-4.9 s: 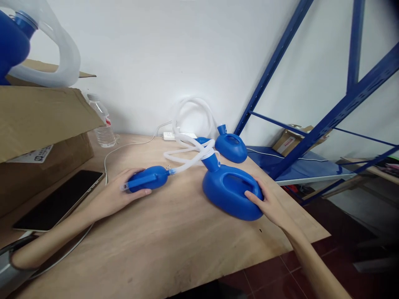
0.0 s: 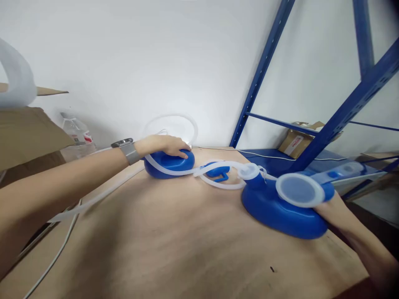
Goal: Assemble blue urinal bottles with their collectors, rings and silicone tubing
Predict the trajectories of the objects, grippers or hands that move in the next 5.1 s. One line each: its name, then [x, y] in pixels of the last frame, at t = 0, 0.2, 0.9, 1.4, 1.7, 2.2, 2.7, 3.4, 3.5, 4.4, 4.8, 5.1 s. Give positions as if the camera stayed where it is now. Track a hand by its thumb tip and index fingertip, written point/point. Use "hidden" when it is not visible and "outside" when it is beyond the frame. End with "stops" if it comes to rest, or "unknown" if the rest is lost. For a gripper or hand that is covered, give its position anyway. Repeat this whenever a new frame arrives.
blue urinal bottle: hidden [275, 193] [278, 198] [269, 187] [259, 179] [245, 169] [237, 156] [234, 159] stops
blue urinal bottle: [169, 164] [147, 167] [140, 168] [138, 181] stops
blue collector with handle: hidden [286, 164] [316, 179] [288, 160] [270, 155] [248, 148] [226, 175] stops
blue collector with handle: [216, 172] [216, 172] [210, 156] [186, 146] [157, 135] [155, 139] [161, 152] [186, 175] [181, 179] [129, 233] [135, 231] [155, 211]
translucent silicone tube: hidden [224, 174] [223, 175] [219, 162] [215, 153] [208, 139] [258, 160] stops
translucent silicone tube: [118, 183] [88, 199] [82, 201] [31, 238] outside outside outside outside outside outside stops
translucent lid with tab: hidden hidden hidden hidden hidden hidden hidden hidden hidden [122, 234] [122, 234] [111, 225]
white silicone ring: hidden hidden hidden hidden hidden hidden hidden hidden hidden [129, 230] [129, 231] [147, 206]
left hand: [188, 158]/[191, 153] [170, 157]/[174, 153] [162, 151]/[163, 146] [153, 140]/[149, 144] [139, 129]/[139, 133] [145, 135]/[146, 135] [150, 149]/[153, 147] [117, 184]/[118, 161] [121, 189]/[108, 165] [136, 248]/[130, 213] [137, 246]/[130, 220] [128, 229]/[119, 209]

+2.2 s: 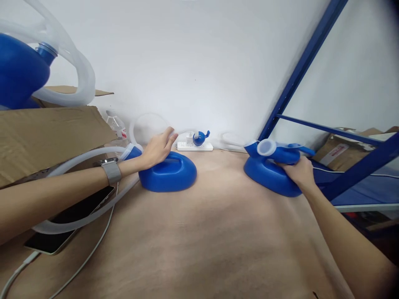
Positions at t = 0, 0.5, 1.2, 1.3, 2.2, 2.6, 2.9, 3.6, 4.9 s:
blue urinal bottle: [272, 176] [264, 161] [262, 164] stops
blue collector with handle: [282, 154] [254, 183] stops
blue collector with handle: [199, 139] [208, 152] [222, 177] [216, 181] [172, 229] [176, 227] [189, 210] [183, 213] [179, 228]
translucent silicone tube: [233, 141] [293, 168] stops
translucent silicone tube: [62, 169] [64, 169] [16, 172] [10, 178] [14, 198] stops
translucent lid with tab: hidden hidden hidden hidden [157, 226] [157, 226] [149, 216] hidden hidden
white silicone ring: hidden hidden hidden hidden [162, 223] [162, 224] [174, 202] [166, 201] [158, 222]
left hand: [175, 134]/[173, 134] [179, 147]/[180, 146] [151, 178]/[155, 157] [153, 183]/[149, 160] [169, 242]/[163, 207] [171, 240]/[164, 214] [163, 222]/[153, 202] [170, 236]/[174, 231] [165, 238]/[163, 248]
right hand: [275, 160]/[281, 157] [271, 162]/[267, 141] [215, 177]/[209, 170] [216, 173]/[214, 167] [193, 192]/[187, 194] [190, 197]/[191, 197] [203, 188]/[199, 190] [202, 188]/[192, 188] [194, 201]/[189, 195]

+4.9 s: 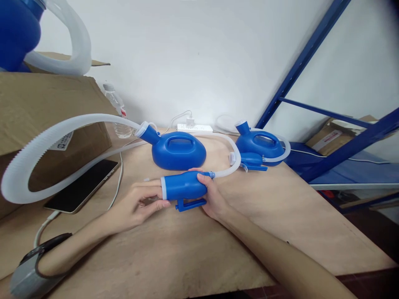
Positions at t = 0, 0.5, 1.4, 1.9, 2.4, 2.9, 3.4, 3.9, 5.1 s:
blue collector with handle: [185, 187] [186, 181] [187, 190] [194, 178] [182, 181] [174, 193] [169, 190] [171, 188] [171, 199]
translucent silicone tube: [41, 144] [41, 144] [41, 144] [41, 144] [41, 144] [54, 145] [39, 134] [47, 138] [48, 148]
white silicone ring: [164, 189] [165, 180] [162, 191] [159, 183] [158, 190] hidden hidden hidden hidden
left hand: [171, 200]/[169, 208] [169, 191]/[171, 193] [167, 198]/[154, 205] [165, 190]/[151, 199] [169, 193]/[161, 185] [172, 205]/[170, 180] [168, 201]/[163, 179] [169, 195]/[164, 183] [168, 207]/[165, 184]
right hand: [196, 172]/[190, 169] [196, 170]/[193, 166] [199, 175]/[193, 171] [205, 164]/[198, 165] [202, 164]/[189, 164] [197, 172]/[184, 176] [197, 174]/[198, 189] [197, 170]/[202, 183] [197, 188]/[193, 186]

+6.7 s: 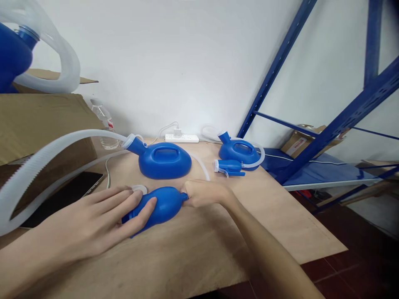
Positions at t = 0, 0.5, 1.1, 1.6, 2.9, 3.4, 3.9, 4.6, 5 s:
blue urinal bottle: [165, 161] [165, 161] [165, 161] [165, 162] [165, 165] [169, 165] [174, 166] [181, 165] [180, 164]
blue collector with handle: [158, 207] [170, 205] [181, 203] [198, 184] [218, 184] stops
translucent silicone tube: [39, 159] [30, 164] [42, 165] [58, 164] outside outside outside [7, 220] outside
white silicone ring: hidden hidden hidden hidden hidden [141, 148] [148, 148] [157, 146] [154, 147]
right hand: [183, 198]/[191, 203] [194, 168]/[199, 178] [199, 177]/[195, 164] [192, 196]/[185, 175] [142, 140]/[146, 125] [147, 143]/[151, 134] [148, 160]/[160, 150] [158, 158]/[168, 150] [155, 161]/[153, 143]

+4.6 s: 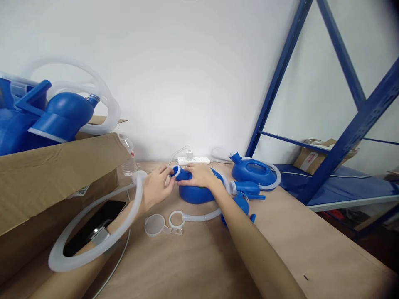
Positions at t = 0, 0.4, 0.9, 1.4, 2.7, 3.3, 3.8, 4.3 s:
blue urinal bottle: [198, 189] [199, 188] [199, 188] [203, 184] [207, 182] stops
translucent silicone tube: [57, 256] [57, 260] [56, 262] [54, 267] [71, 282] [87, 247] [95, 229] [99, 217]
white silicone ring: [175, 172] [175, 173] [177, 176] [184, 177] [167, 201] stops
left hand: [172, 175]/[173, 176] [180, 176]/[173, 186] [181, 179]/[175, 188] [185, 178]/[179, 187] [244, 278]/[232, 292] unknown
right hand: [177, 183]/[185, 174] [175, 186]/[172, 169] [170, 187]/[170, 176] [172, 186]/[175, 176] [183, 189]/[177, 164] [183, 188]/[176, 165] [183, 188]/[176, 167] [182, 192]/[183, 178]

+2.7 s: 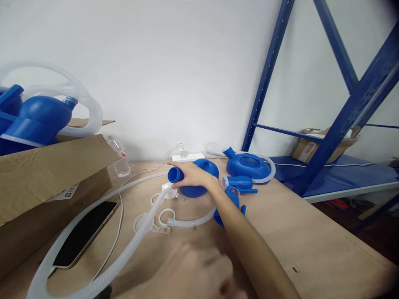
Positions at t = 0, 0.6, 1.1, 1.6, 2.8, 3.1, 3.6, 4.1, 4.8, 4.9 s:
translucent silicone tube: [41, 282] [65, 248] [77, 230] [85, 218] [112, 195] stops
white silicone ring: [156, 199] [156, 199] [156, 199] [156, 199] [158, 175] [166, 178] [170, 178] stops
right hand: [172, 187]/[166, 162] [172, 186]/[165, 163] [172, 186]/[164, 166] [171, 189]/[172, 176] [166, 194]/[170, 179] [167, 193]/[166, 177] [164, 192]/[167, 174] stops

